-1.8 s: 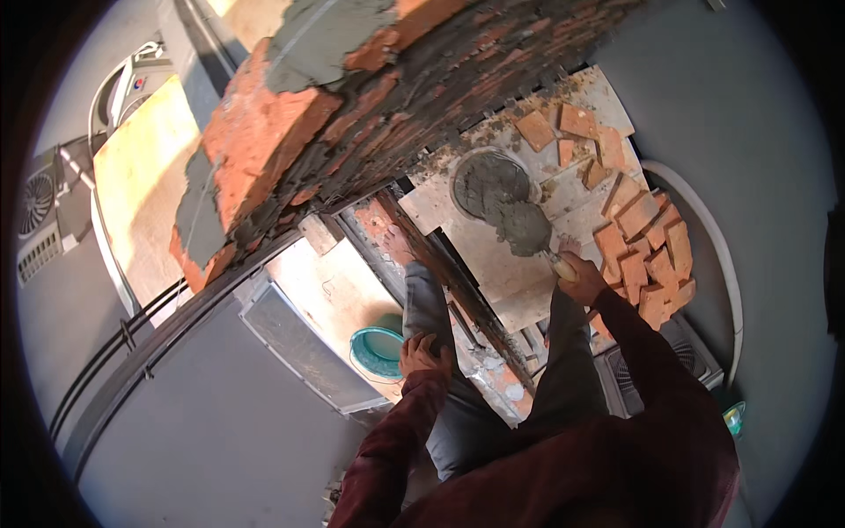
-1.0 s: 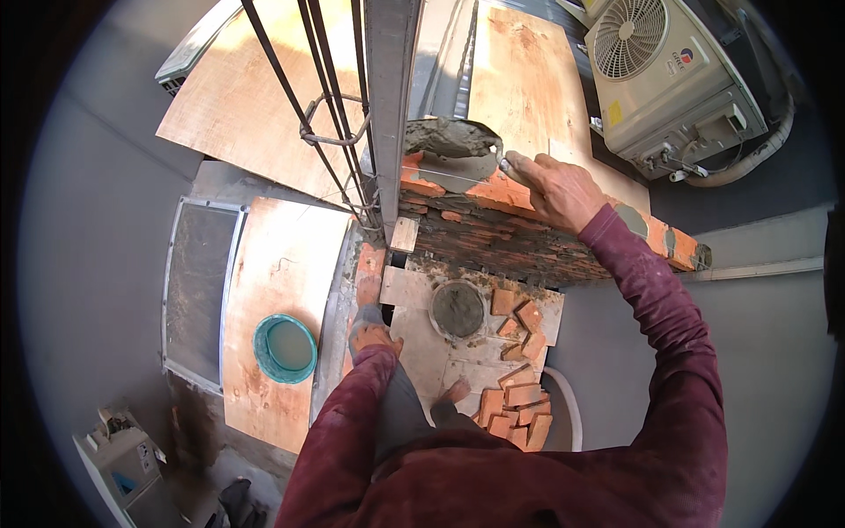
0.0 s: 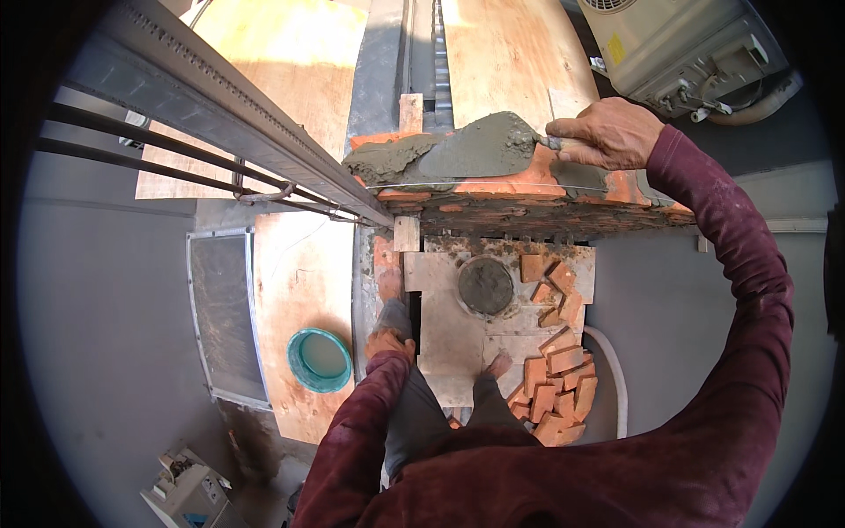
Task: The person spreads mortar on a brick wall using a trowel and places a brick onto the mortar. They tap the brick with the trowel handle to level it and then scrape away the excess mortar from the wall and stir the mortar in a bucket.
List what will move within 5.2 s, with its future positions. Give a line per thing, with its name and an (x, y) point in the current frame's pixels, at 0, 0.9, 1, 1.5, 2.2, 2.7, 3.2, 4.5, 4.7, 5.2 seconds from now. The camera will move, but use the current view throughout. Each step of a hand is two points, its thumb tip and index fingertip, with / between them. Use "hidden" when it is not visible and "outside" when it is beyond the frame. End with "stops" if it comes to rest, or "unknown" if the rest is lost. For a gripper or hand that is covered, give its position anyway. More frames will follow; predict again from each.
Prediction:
metal trowel with wooden handle: (496, 145) (447, 136) (439, 139) (501, 151) (514, 204) (527, 254) (501, 294) (475, 307) (468, 306) (454, 298)
left hand: (408, 344)/(398, 335) (414, 337)/(401, 326) (414, 338)/(402, 327) (414, 340)/(402, 332) (414, 355)/(404, 347) (404, 370)/(397, 361) (391, 381)/(386, 371) (387, 367)/(387, 359) (384, 367)/(385, 358) (379, 374)/(378, 363)
right hand: (565, 155)/(560, 129) (506, 143)/(507, 122) (490, 144)/(493, 126) (555, 157)/(552, 141) (586, 242)/(578, 211) (551, 301)/(555, 280) (505, 312)/(511, 305) (465, 312)/(467, 310) (459, 310)/(461, 311) (443, 314)/(450, 312)

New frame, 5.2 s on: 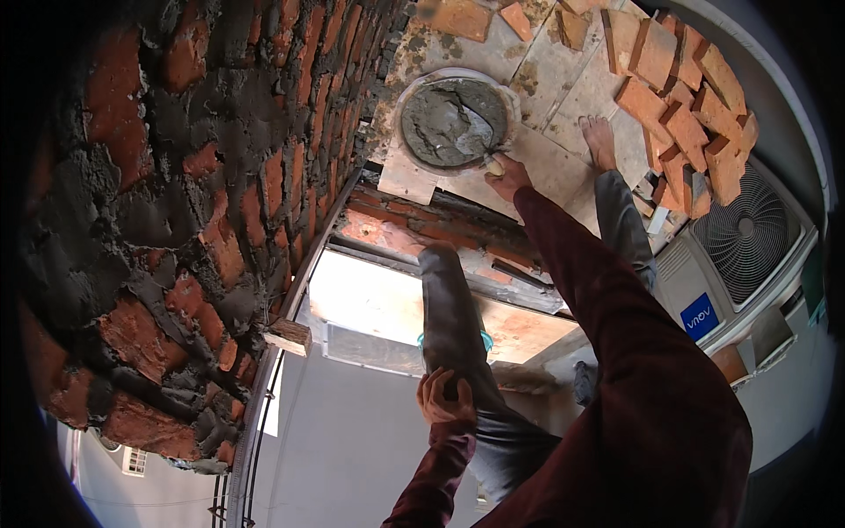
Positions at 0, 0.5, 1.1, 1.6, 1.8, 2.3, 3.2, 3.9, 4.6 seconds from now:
metal trowel with wooden handle: (474, 143) (549, 164) hidden (118, 474) (92, 440) hidden (509, 109) (496, 119) (513, 119)
left hand: (462, 382)/(452, 373) (488, 355)/(472, 342) (468, 311)/(448, 300) (451, 319)/(437, 306) (450, 323)/(436, 309) (455, 327)/(443, 316) (480, 369)/(471, 361) (466, 367)/(459, 360) (449, 370)/(443, 364)
right hand: (485, 174)/(491, 155) (606, 213)/(599, 187) unknown

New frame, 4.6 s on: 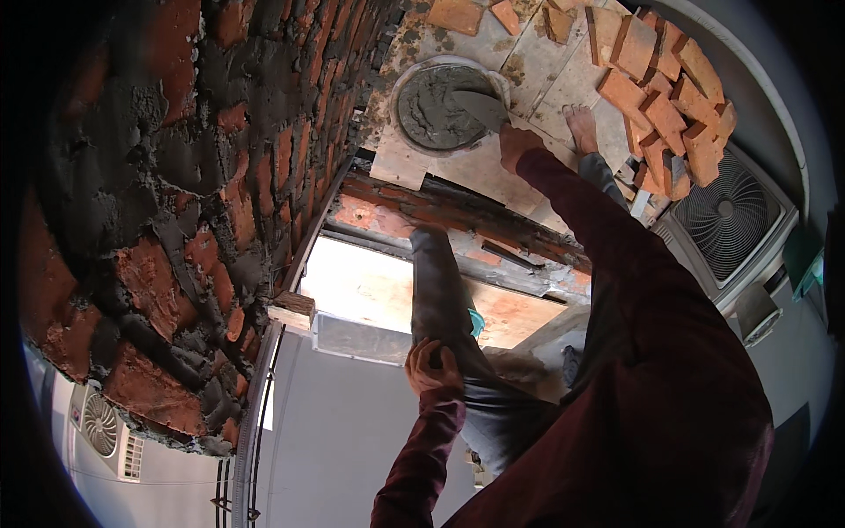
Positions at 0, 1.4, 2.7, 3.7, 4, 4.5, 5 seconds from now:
metal trowel with wooden handle: (487, 112) (564, 229) hidden (175, 300) (191, 303) (220, 292) (144, 379)
left hand: (444, 350)/(438, 345) (466, 316)/(449, 308) (444, 301)/(433, 295) (467, 299)/(457, 296) (481, 314)/(472, 310) (465, 314)/(458, 311) (462, 308)/(456, 305)
right hand: (508, 152)/(506, 141) (681, 282)/(651, 241) unknown

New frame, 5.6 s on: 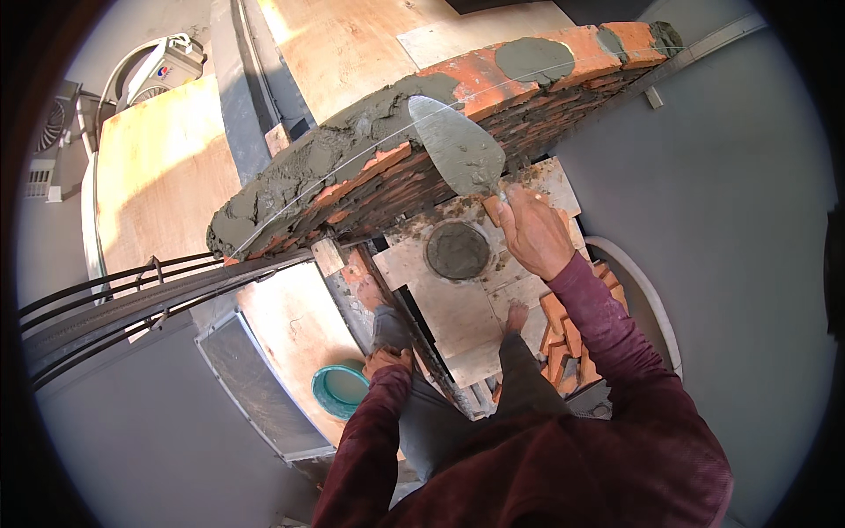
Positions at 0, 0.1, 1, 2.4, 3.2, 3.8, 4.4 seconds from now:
metal trowel with wooden handle: (469, 156) (480, 173) (467, 265) (544, 40) (401, 40) (635, 115) (459, 158)
left hand: (406, 352)/(396, 354) (405, 354)/(394, 355) (387, 387)/(382, 379) (415, 341)/(400, 334) (411, 335)/(399, 334) (408, 338)/(398, 338) (408, 355)/(398, 357)
right hand: (501, 207)/(512, 203) (514, 224)/(521, 217) (460, 285)/(464, 281) (652, 105)/(625, 71) (459, 4)/(453, 3) (676, 174)/(676, 158) (466, 219)/(477, 206)

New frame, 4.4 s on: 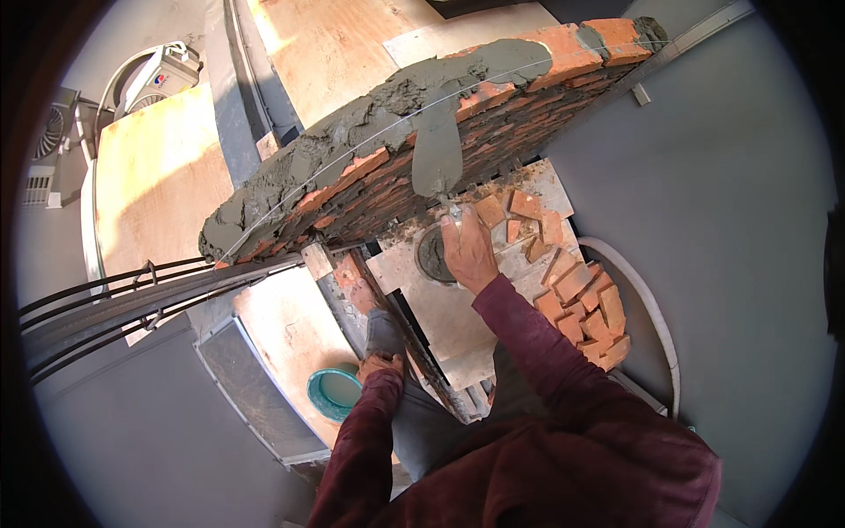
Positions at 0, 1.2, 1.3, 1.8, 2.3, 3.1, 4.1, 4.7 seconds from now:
metal trowel with wooden handle: (438, 161) (448, 261) (446, 269) (448, 276) (501, 272) (429, 142) (392, 178) (477, 267)
left hand: (398, 357)/(389, 359) (376, 390)/(371, 381) (375, 388)/(370, 379) (384, 386)/(379, 376) (399, 363)/(384, 357) (397, 337)/(382, 336) (396, 340)/(382, 337) (405, 382)/(396, 374)
right hand: (445, 221)/(458, 208) (450, 284)/(452, 280) (448, 290)/(451, 286) (451, 296)/(457, 286) (550, 305)/(546, 290) (529, 212)/(515, 171) (441, 226)/(440, 196) (499, 286)/(498, 282)

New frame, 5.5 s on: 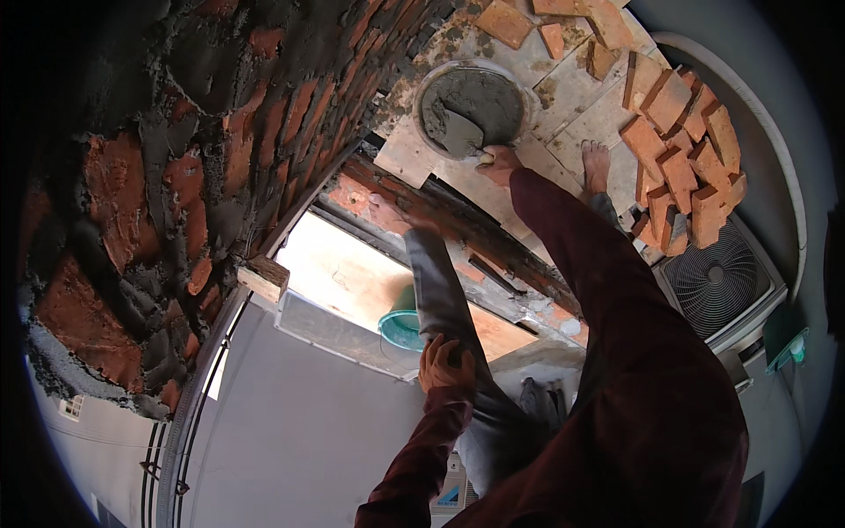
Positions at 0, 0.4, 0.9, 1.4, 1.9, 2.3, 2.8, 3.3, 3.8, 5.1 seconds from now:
metal trowel with wooden handle: (463, 137) (501, 151) hidden (82, 424) (77, 393) (105, 430) hidden (200, 349) (165, 108) (466, 140)
left hand: (467, 355)/(455, 343) (473, 345)/(456, 333) (455, 302)/(433, 291) (424, 300)/(407, 290) (416, 295)/(401, 285) (417, 297)/(403, 289) (430, 303)/(416, 295) (441, 311)/(427, 306) (442, 315)/(429, 308) (439, 359)/(427, 344)
right hand: (475, 167)/(482, 149) (549, 187)/(543, 161) unknown

